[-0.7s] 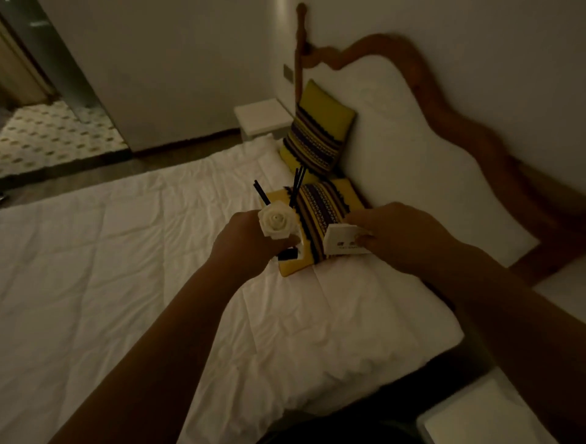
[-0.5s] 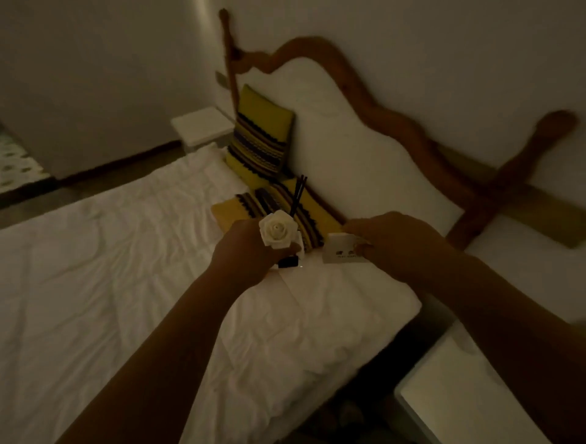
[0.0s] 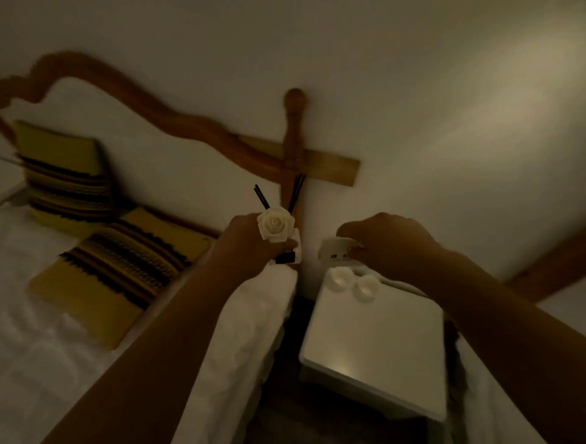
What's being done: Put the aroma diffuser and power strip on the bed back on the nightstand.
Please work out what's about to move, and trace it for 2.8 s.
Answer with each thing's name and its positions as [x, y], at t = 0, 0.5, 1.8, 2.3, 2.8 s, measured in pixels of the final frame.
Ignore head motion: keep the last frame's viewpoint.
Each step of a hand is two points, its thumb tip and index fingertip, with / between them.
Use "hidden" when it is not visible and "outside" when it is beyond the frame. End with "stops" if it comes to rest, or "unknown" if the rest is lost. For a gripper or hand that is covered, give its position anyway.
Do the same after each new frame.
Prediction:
reed aroma diffuser with white rose: [279, 233] [435, 259] [412, 297] [399, 308] [398, 296]
white power strip: [342, 252] [489, 285] [436, 305] [416, 316] [414, 305]
left hand: [295, 244]/[283, 234] [451, 271]/[437, 260] [416, 300]/[420, 289] [398, 313]/[402, 305] [399, 300]/[405, 294]
right hand: [349, 248]/[339, 242] [492, 283]/[482, 266] [441, 305]/[438, 302] [422, 314]/[416, 308] [420, 304]/[415, 298]

